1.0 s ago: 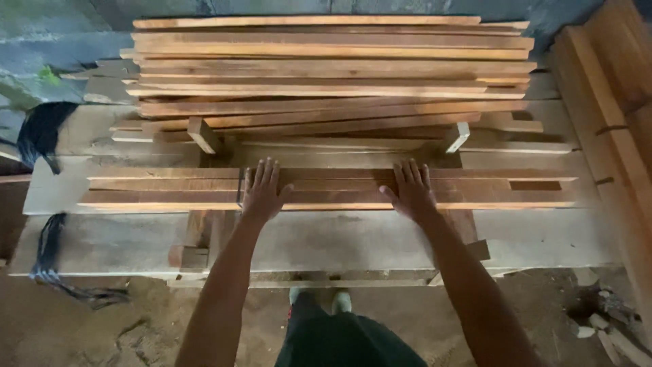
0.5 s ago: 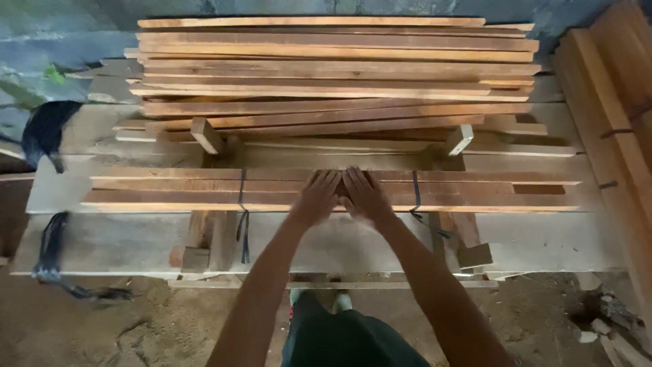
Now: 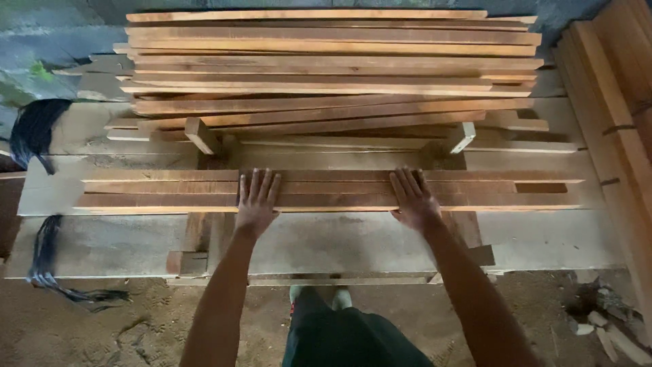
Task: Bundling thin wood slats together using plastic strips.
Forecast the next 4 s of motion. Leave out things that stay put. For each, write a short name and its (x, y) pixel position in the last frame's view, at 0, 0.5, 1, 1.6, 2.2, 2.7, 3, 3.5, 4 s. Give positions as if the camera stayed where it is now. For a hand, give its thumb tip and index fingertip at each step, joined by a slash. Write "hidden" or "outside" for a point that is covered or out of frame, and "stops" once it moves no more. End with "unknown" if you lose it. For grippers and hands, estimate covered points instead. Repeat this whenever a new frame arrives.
tied bundle of wood slats: (329, 191) (329, 191) (327, 193) (327, 189) (332, 180) (329, 181) (340, 180) (332, 184) (332, 183)
left hand: (273, 214)/(280, 176) (270, 199)/(286, 182) (268, 209)/(286, 180) (264, 206)/(272, 177) (293, 197)/(286, 162) (304, 196)/(297, 161) (339, 183)/(341, 164) (281, 205)/(274, 171) (281, 203)/(274, 173)
right hand: (395, 210)/(391, 174) (395, 210)/(390, 180) (396, 207)/(391, 176) (400, 206)/(399, 182) (396, 194)/(403, 159) (378, 198)/(388, 175) (352, 196)/(358, 167) (381, 201)/(389, 168) (379, 204)/(390, 173)

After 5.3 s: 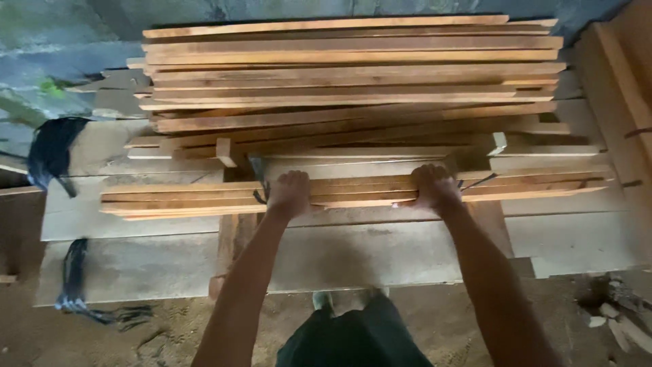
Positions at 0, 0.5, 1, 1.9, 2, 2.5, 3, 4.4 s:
tied bundle of wood slats: (357, 192) (348, 198) (351, 217) (350, 191) (351, 190) (350, 192) (343, 185) (347, 192)
left hand: (307, 194)/(303, 186) (314, 205)/(303, 190) (320, 237)/(299, 209) (321, 196)/(304, 168) (334, 200)/(310, 167) (323, 195)/(305, 170) (314, 162)/(304, 180) (303, 191)/(301, 206)
right hand: (406, 212)/(416, 181) (406, 213)/(415, 186) (402, 231)/(416, 205) (398, 196)/(412, 164) (395, 198)/(412, 166) (389, 187)/(406, 167) (377, 158)/(398, 182) (365, 173)/(373, 176)

